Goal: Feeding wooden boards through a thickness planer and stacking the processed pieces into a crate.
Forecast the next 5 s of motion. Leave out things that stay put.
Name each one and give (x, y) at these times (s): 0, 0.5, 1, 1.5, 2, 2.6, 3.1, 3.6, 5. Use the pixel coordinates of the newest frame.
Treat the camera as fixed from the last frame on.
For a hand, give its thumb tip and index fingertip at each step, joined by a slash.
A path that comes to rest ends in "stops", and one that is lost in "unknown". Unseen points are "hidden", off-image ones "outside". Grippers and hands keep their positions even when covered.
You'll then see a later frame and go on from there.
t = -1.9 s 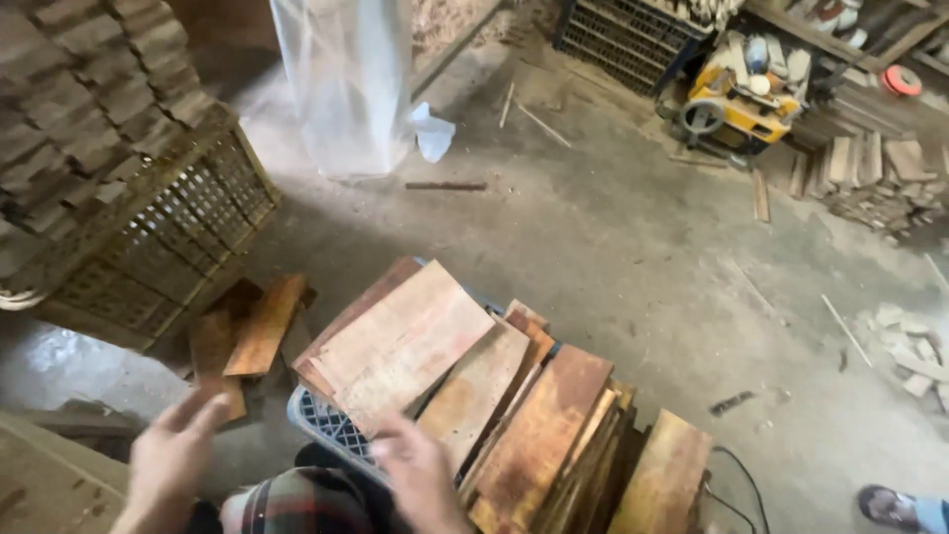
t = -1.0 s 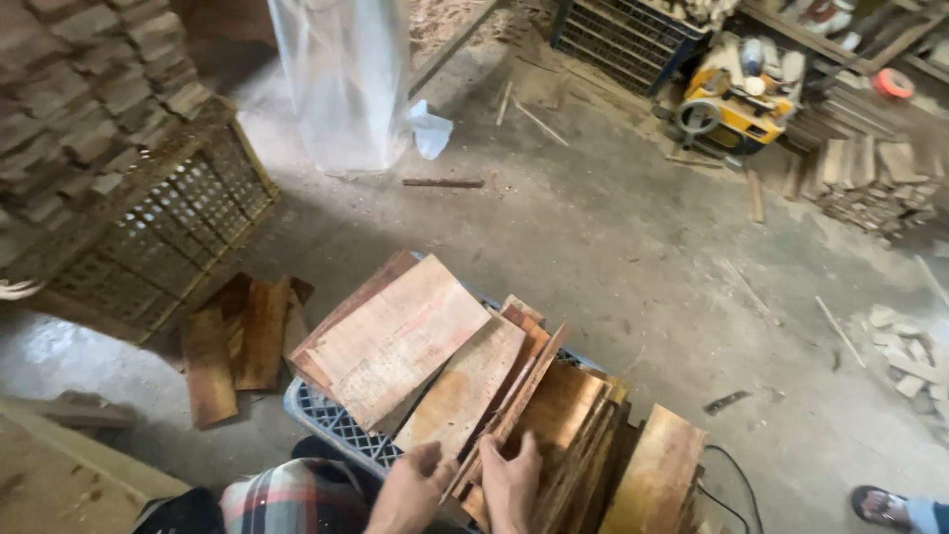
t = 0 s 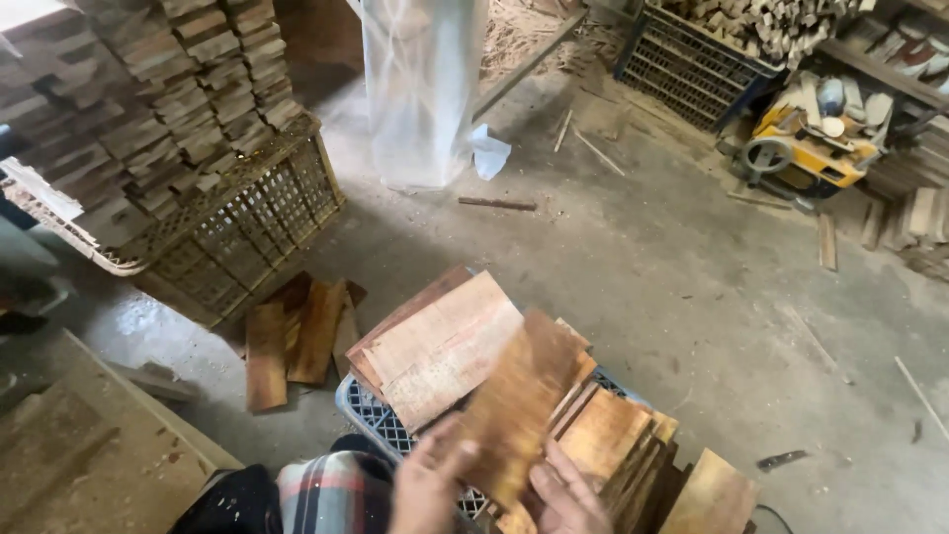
dark golden-brown board: (519, 403) (333, 304) (340, 328) stops
pale pink-streaked board: (458, 360) (458, 360) (458, 360) (458, 360) (458, 360) (458, 360) (462, 356) (458, 359) (549, 377)
left hand: (474, 440)/(465, 415) (255, 337)/(256, 356) (405, 407)/(395, 402) (545, 511)/(530, 502) (562, 512)/(542, 502) (464, 451)/(433, 444) (401, 391)/(379, 376) (384, 390)/(397, 397) (438, 420)/(422, 387)
right hand: (544, 467)/(546, 438) (487, 456)/(490, 439) (409, 419)/(410, 421) (556, 520)/(599, 512) (560, 512)/(589, 505) (481, 460)/(503, 431) (432, 383)/(451, 389) (430, 381)/(442, 369) (492, 429)/(498, 427)

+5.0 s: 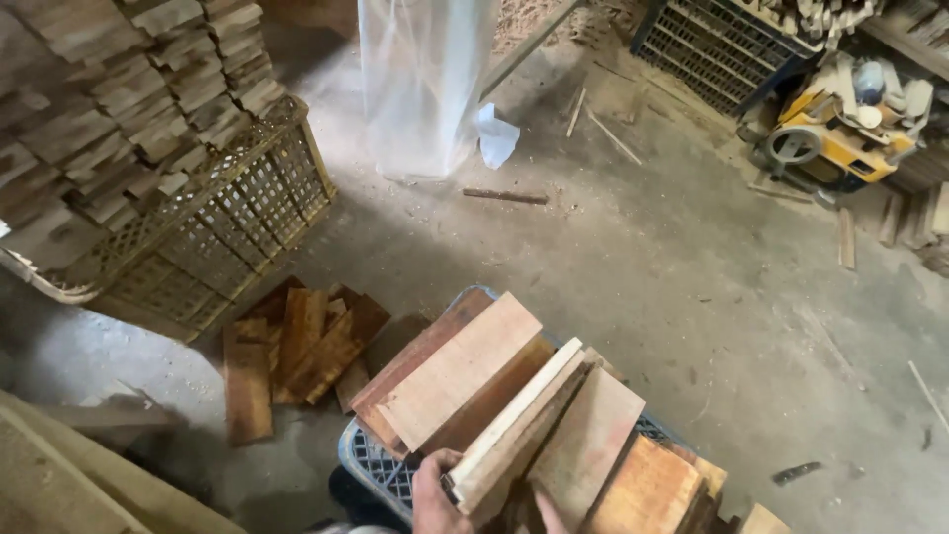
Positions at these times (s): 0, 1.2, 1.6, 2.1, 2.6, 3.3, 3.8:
plain light tan board: hidden (526, 432) (520, 436) (471, 490) outside outside outside
cream two-tone board: (516, 412) (483, 392) (498, 431) (498, 431) hidden hidden hidden
rough tan board: (526, 427) (505, 404) hidden hidden hidden hidden hidden
left hand: (474, 499)/(453, 457) (420, 464)/(413, 467) (479, 492)/(459, 462) (431, 529)/(420, 523) outside outside outside
right hand: (525, 485)/(529, 477) (489, 457)/(468, 431) (492, 473)/(486, 478) outside outside outside outside

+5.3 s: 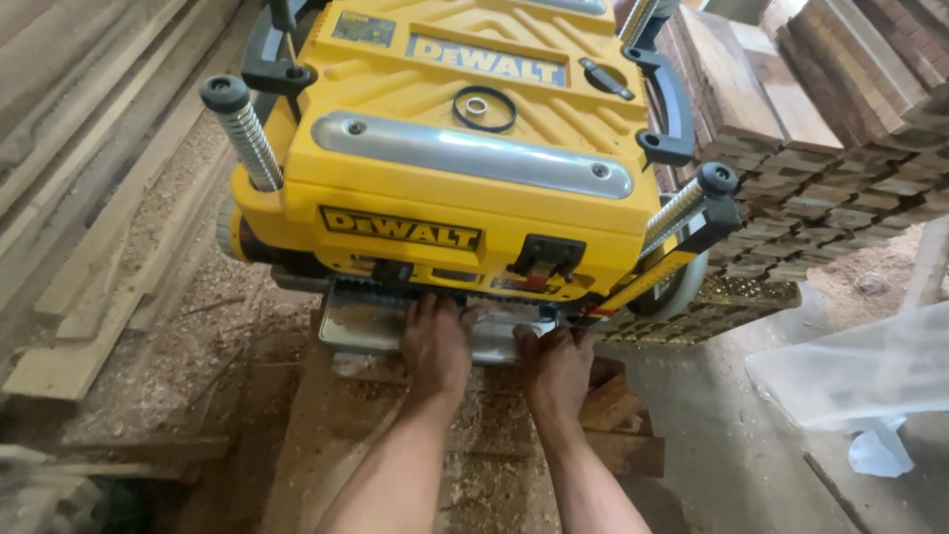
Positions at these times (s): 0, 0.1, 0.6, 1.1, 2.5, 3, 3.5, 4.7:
left hand: (484, 316)/(465, 326) (480, 312)/(466, 324) (495, 402)/(460, 339) (489, 428)/(460, 343) (466, 426)/(460, 344) (457, 457)/(456, 433) outside outside
right hand: (520, 327)/(541, 343) (518, 349)/(530, 358) (517, 396)/(532, 351) (521, 411)/(531, 354) (521, 407)/(527, 356) outside/(656, 502) outside outside

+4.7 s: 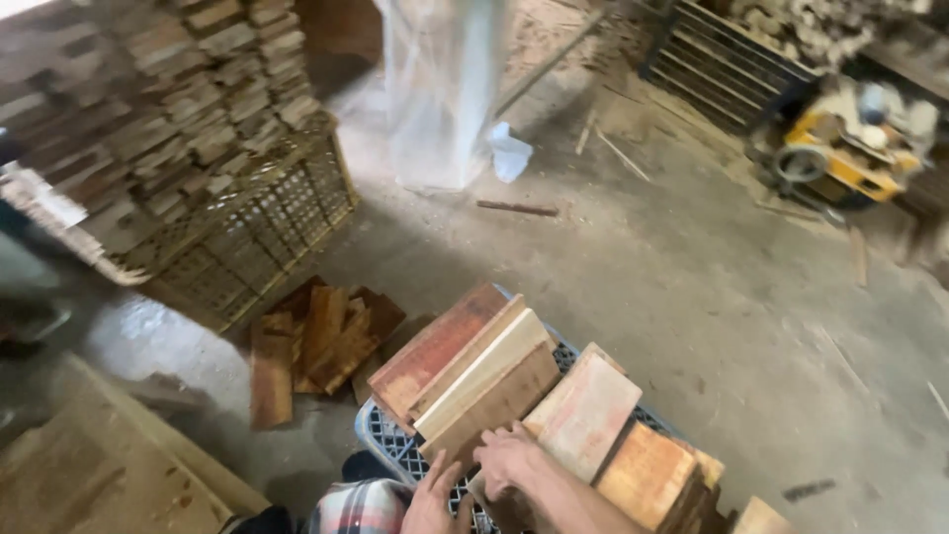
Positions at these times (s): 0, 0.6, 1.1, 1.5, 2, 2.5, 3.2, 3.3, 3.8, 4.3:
pale pink-streaked board: (584, 415) (584, 415) (597, 441) (595, 429) (559, 436) (525, 418) hidden hidden hidden hidden
pale board with orange stain: hidden hidden hidden hidden hidden (544, 417) (526, 438) (530, 422) (505, 430) (505, 433)
left hand: (470, 496)/(459, 461) (494, 529)/(472, 483) outside/(496, 486) outside/(497, 472) (504, 509)/(492, 481) (478, 505)/(471, 481) (471, 497)/(471, 485) (467, 492)/(469, 483) (468, 510)/(466, 489) (450, 513)/(461, 495)
right hand: (492, 489)/(479, 462) (500, 519)/(501, 483) (538, 507)/(511, 495) (528, 510)/(501, 486) (563, 480)/(548, 424) (527, 462)/(513, 404) (522, 511)/(534, 473) (532, 498)/(551, 457) (532, 513)/(540, 493) (543, 508)/(543, 489)

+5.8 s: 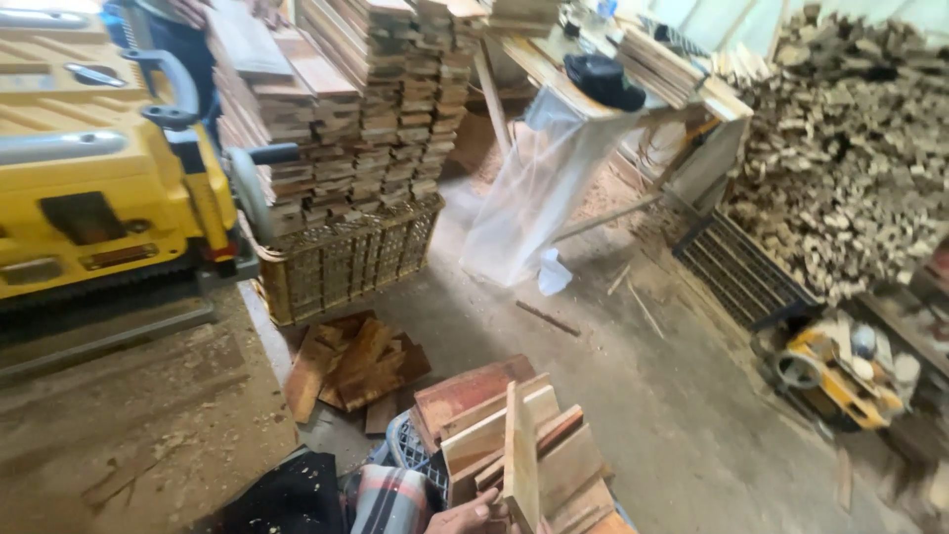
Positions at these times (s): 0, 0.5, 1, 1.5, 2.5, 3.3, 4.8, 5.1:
pale board with orange stain: (520, 457) (425, 404) (115, 433) (87, 408) (117, 318) (123, 296) hidden hidden
left hand: (492, 504)/(495, 494) (423, 461)/(422, 427) (113, 508)/(136, 443) (109, 506)/(67, 473) (123, 380)/(109, 354) (117, 329)/(89, 321) (170, 370)/(103, 328) (169, 382)/(118, 342)

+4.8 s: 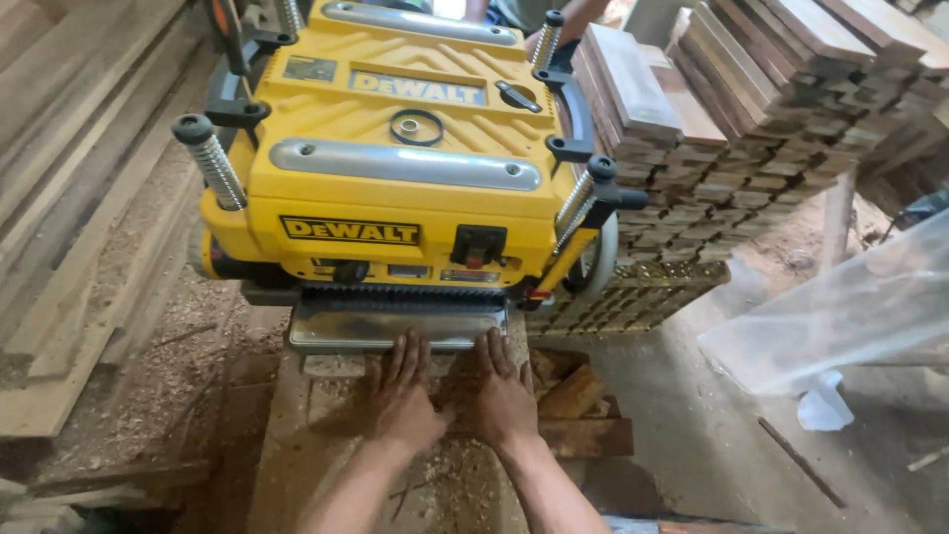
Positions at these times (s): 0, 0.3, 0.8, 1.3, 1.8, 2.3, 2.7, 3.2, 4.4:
left hand: (457, 403)/(420, 334) (447, 407)/(419, 345) (446, 451)/(432, 396) outside outside outside outside outside outside
right hand: (472, 388)/(483, 333) (485, 398)/(483, 339) outside outside outside outside outside outside outside

